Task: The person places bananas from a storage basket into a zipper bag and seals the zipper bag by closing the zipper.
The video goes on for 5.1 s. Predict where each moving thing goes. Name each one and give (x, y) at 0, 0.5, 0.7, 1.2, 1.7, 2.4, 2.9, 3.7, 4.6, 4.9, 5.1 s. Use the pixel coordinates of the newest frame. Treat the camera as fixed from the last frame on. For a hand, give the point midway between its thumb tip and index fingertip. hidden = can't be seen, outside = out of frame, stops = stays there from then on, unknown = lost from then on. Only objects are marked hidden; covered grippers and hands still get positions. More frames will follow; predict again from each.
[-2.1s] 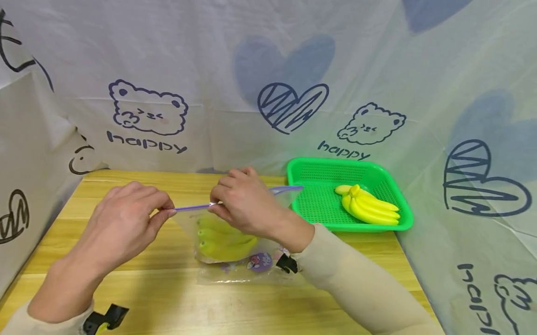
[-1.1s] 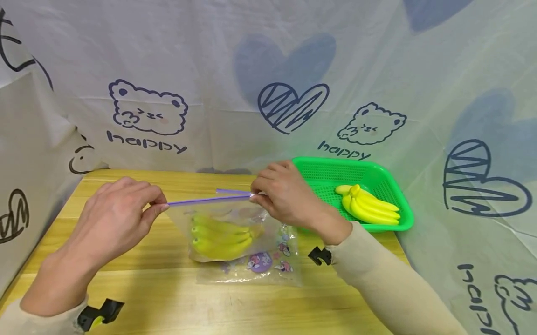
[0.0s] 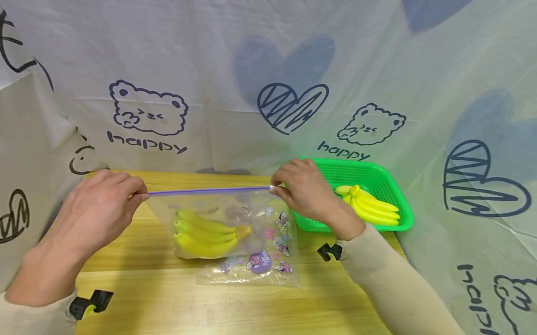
clear printed zipper bag holding a banana bunch: (211, 227) (208, 226) (205, 214) (198, 210) (197, 227) (200, 252) (198, 249) (194, 249) (177, 242) (157, 239) (143, 237)
empty clear printed zipper bag: (265, 249) (265, 249) (265, 249) (265, 249) (265, 249) (265, 249) (265, 249) (265, 249) (248, 234) (242, 233) (241, 234)
left hand: (150, 195) (159, 195) (156, 181) (150, 194) (150, 246) (158, 289) (156, 288) (209, 250) (206, 235) (190, 231) (177, 228)
right hand: (270, 189) (261, 183) (257, 171) (251, 186) (254, 229) (250, 280) (247, 284) (231, 263) (246, 251) (251, 256) (252, 258)

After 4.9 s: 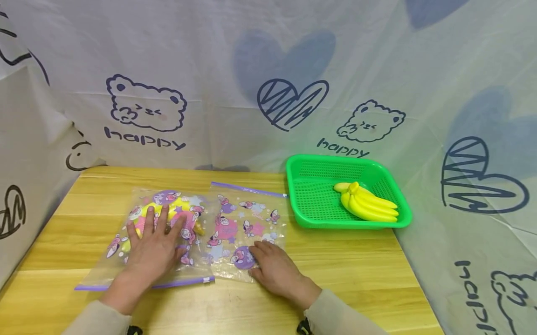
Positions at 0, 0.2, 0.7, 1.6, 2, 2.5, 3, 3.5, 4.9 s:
clear printed zipper bag holding a banana bunch: (156, 236) (142, 234) (109, 221) (98, 213) (105, 209) stops
empty clear printed zipper bag: (243, 230) (241, 231) (241, 231) (237, 235) (237, 235) (237, 235) (237, 235) (236, 236) (235, 243)
left hand: (188, 228) (176, 225) (143, 211) (132, 200) (140, 196) (143, 195) (147, 192) (180, 201) (208, 232)

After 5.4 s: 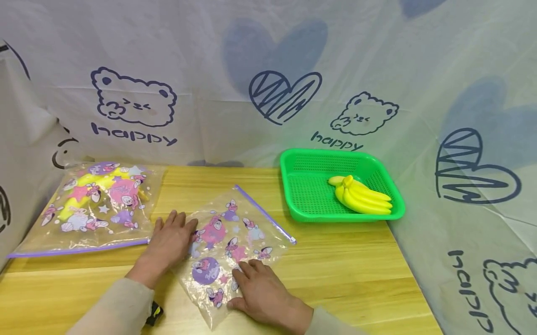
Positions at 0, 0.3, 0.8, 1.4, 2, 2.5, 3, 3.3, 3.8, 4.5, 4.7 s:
empty clear printed zipper bag: (225, 249) (224, 249) (224, 248) (228, 242) (230, 243) (229, 243) (226, 238) (224, 234) (222, 230) stops
left hand: (198, 226) (201, 235) (226, 267) (211, 259) (190, 240) (205, 237) (210, 241) (223, 253) (213, 242) (231, 258) (234, 258)
right hand: (232, 279) (234, 269) (245, 231) (258, 244) (250, 273) (250, 263) (267, 241) (262, 244) (253, 254) (254, 244) (254, 244)

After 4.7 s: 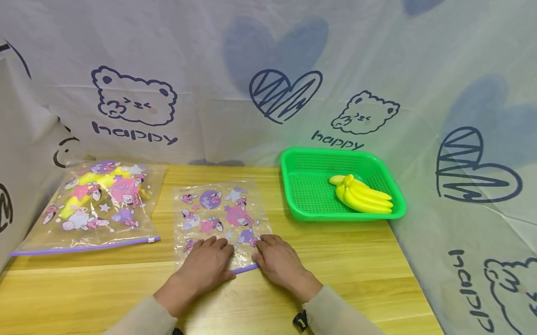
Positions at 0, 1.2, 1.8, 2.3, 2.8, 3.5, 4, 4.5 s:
empty clear printed zipper bag: (222, 226) (222, 222) (229, 209) (223, 222) (209, 217) (211, 229) (212, 222) (214, 229)
left hand: (234, 257) (231, 241) (221, 207) (208, 203) (162, 205) (178, 208) (169, 210) (185, 211)
right hand: (255, 243) (256, 224) (252, 201) (249, 210) (270, 204) (263, 210) (278, 207) (268, 209)

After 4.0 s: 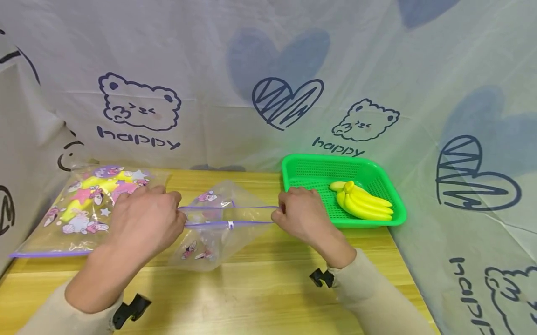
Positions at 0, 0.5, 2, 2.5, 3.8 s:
left hand: (172, 214) (188, 215) (203, 208) (205, 208) (207, 212)
right hand: (280, 212) (270, 214) (262, 218) (258, 219) (300, 190)

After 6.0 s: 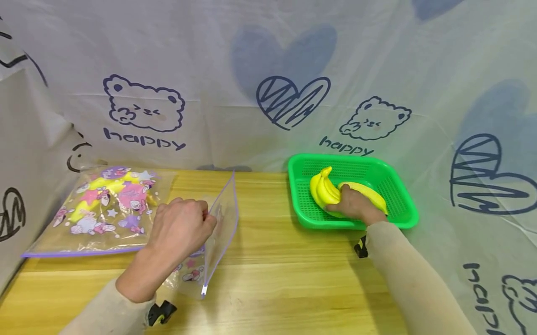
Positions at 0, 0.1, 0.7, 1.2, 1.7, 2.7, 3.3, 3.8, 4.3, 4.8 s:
empty clear printed zipper bag: (207, 240) (207, 240) (208, 240) (207, 242) (207, 241) (207, 240) (207, 239) (208, 236) (208, 234) (219, 233)
bunch of yellow bananas: (331, 196) (330, 196) (329, 194) (328, 194) (327, 191) (316, 189) (289, 204) (251, 242) (240, 255) (254, 243)
left hand: (205, 220) (206, 220) (208, 220) (206, 221) (207, 220) (207, 220) (208, 218) (210, 215) (215, 213) (219, 218)
right hand: (328, 197) (327, 197) (323, 195) (321, 193) (322, 191) (316, 195) (295, 207) (260, 243) (251, 253) (262, 239)

